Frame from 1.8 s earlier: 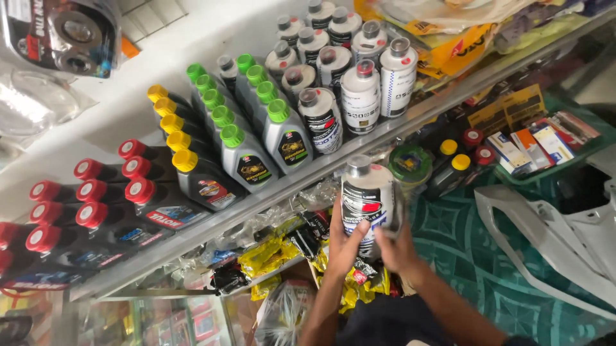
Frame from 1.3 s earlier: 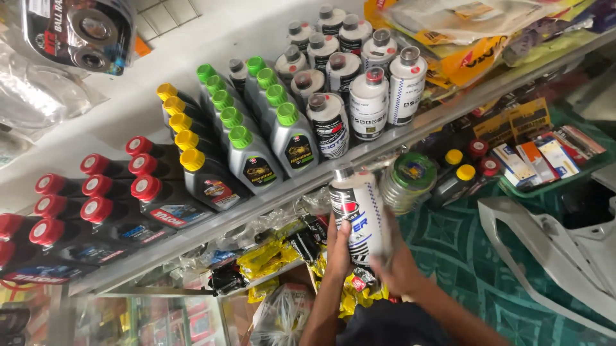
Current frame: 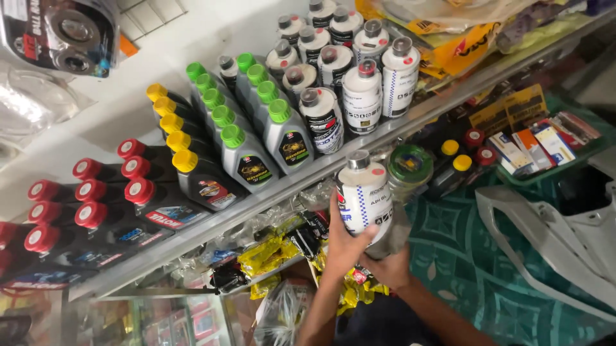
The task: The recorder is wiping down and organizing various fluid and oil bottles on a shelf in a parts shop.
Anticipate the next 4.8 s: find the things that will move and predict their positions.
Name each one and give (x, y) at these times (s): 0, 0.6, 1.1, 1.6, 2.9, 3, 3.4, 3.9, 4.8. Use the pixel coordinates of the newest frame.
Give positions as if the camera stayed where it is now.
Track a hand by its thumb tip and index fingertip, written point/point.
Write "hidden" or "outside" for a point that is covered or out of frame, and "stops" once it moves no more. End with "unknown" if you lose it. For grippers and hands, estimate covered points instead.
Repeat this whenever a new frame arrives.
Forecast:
white scooter oil can: (366, 202) (352, 228) (337, 216) (350, 231) (340, 229) (342, 231) (366, 246) (349, 235) (357, 275)
grey wiping cloth: (395, 234) (386, 246) (377, 262) (381, 255) (365, 238) (382, 235) (345, 215) (370, 222) (349, 251)
left hand: (362, 217)/(339, 188) (339, 233)/(338, 209) (339, 232)/(327, 204) (355, 266)/(352, 215) (360, 246)/(322, 214) (364, 252)/(322, 214) (370, 279)/(355, 224) (370, 256)/(334, 211) (358, 293)/(347, 243)
right hand: (360, 253)/(375, 219) (371, 254)/(368, 232) (377, 242)/(355, 234) (378, 236)/(361, 231) (353, 258)/(348, 228) (364, 257)/(360, 220) (389, 256)/(347, 219) (358, 242)/(354, 210) (365, 254)/(354, 249)

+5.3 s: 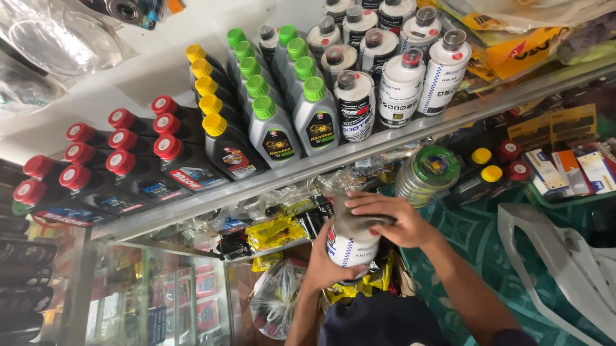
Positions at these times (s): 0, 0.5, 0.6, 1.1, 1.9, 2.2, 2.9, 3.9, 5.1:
white scooter oil can: (352, 245) (355, 213) (357, 214) (370, 225) (357, 66) outside outside (299, 25) hidden
white scooter oil can: (269, 42) (269, 42) (269, 42) (269, 42) (269, 42) (269, 42) (269, 42) (269, 42) (253, 33)
grey wiping cloth: (356, 219) (388, 212) (394, 215) (399, 258) outside hidden hidden hidden hidden
left hand: (362, 267)/(344, 219) (372, 234)/(349, 198) (378, 234)/(350, 196) (396, 245)/(352, 204) (344, 122)/(322, 20) outside (292, 7)/outside (273, 42)/(282, 31) (232, 34)/(229, 7)
right hand: (369, 228)/(353, 209) (379, 235)/(378, 206) (383, 238)/(378, 220) (401, 239)/(379, 238) (352, 105)/outside outside outside (294, 36)/(300, 0) (267, 55)/(265, 28)

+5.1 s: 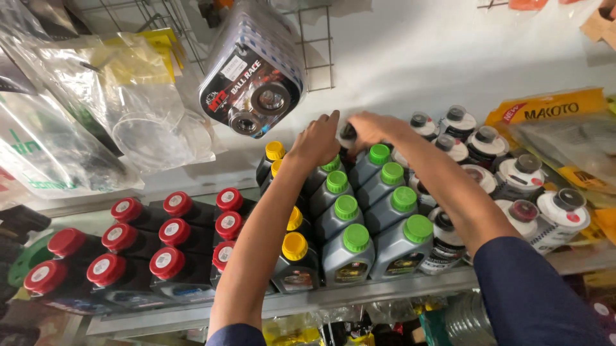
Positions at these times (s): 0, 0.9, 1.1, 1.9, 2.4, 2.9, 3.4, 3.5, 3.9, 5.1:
white scooter oil can: (347, 139) outside outside outside outside outside outside outside outside outside
grey wiping cloth: hidden hidden hidden (488, 341) outside outside outside outside outside outside
left hand: (331, 139)/(333, 113) outside/(510, 211) outside outside outside outside outside outside outside outside/(394, 345)
right hand: (352, 158)/(352, 130) outside outside outside outside outside outside outside outside outside

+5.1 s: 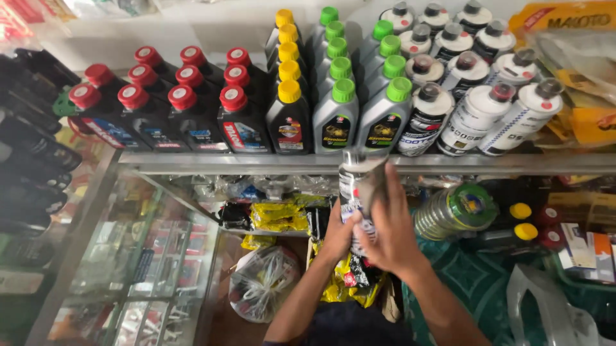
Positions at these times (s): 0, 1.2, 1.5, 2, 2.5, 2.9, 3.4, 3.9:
white scooter oil can: (360, 202) (380, 196) (371, 197) (373, 210) (393, 205) (388, 214) (382, 225) (386, 224)
grey wiping cloth: (372, 187) (395, 221) (386, 202) (397, 200) (416, 241) (415, 196) (410, 194) (425, 203)
left hand: (363, 212)/(358, 190) (381, 210)/(363, 179) (369, 212)/(356, 189) (366, 219)/(362, 200) (381, 217)/(374, 183) (388, 227)/(373, 191) (371, 230)/(371, 202) (382, 234)/(371, 200)
right hand: (364, 225)/(381, 177) (382, 234)/(417, 196) (375, 228)/(390, 188) (377, 226)/(390, 191) (368, 252)/(411, 214) (390, 229)/(405, 187) (391, 231)/(412, 184) (396, 234)/(405, 195)

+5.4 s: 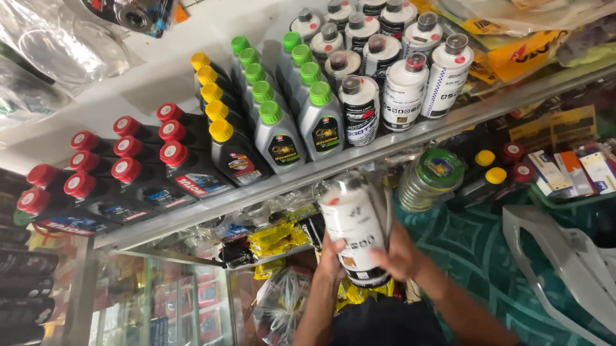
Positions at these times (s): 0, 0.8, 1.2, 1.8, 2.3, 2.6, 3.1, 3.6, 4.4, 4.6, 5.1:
white scooter oil can: (355, 233) (363, 230) (364, 232) (361, 232) (362, 243) (346, 230) (345, 228) (362, 245) (349, 230) (347, 237) (367, 250)
grey wiping cloth: (382, 207) (381, 268) (389, 260) (399, 249) (343, 201) (362, 213) (339, 230) (344, 205) (348, 229) (376, 230) (343, 216)
left hand: (344, 244)/(348, 212) (368, 269)/(354, 208) (379, 251)/(332, 201) (366, 263)/(356, 209) (361, 276)/(365, 228) (367, 261)/(354, 216) (366, 245)/(330, 210) (370, 277)/(352, 221) (372, 254)/(337, 211) (368, 263)/(340, 212) (370, 285)/(365, 232)
right hand: (374, 250)/(368, 208) (390, 237)/(368, 231) (393, 216)/(372, 214) (388, 224)/(373, 225) (372, 224)/(357, 201) (349, 249)/(351, 207) (338, 256)/(336, 226) (379, 261)/(354, 213) (343, 260)/(341, 224) (364, 260)/(364, 225) (387, 265)/(352, 223)

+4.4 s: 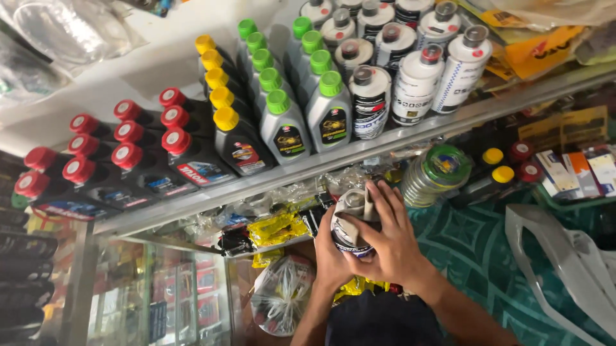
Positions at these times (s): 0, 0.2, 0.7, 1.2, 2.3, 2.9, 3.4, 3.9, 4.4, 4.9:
white scooter oil can: (354, 223) (352, 230) (371, 243) (358, 224) (368, 233) (382, 216) (399, 225) (397, 215) (340, 114) outside
grey wiping cloth: (354, 223) (382, 224) (348, 209) (361, 227) (373, 200) (398, 196) (401, 193) (452, 211) hidden hidden
left hand: (377, 248)/(341, 203) (373, 257)/(344, 205) (374, 279)/(369, 225) (374, 250)/(341, 203) (384, 268)/(359, 213) (401, 240)/(361, 193) (418, 246)/(379, 201) (419, 241)/(371, 192) (346, 168)/(312, 77) outside
right hand: (348, 254)/(347, 217) (369, 254)/(370, 219) (392, 260)/(357, 216) (353, 250)/(355, 217) (364, 226)/(359, 206) (403, 219)/(394, 202) (412, 210)/(407, 182) (457, 205)/(449, 190) (340, 166)/(323, 63) outside

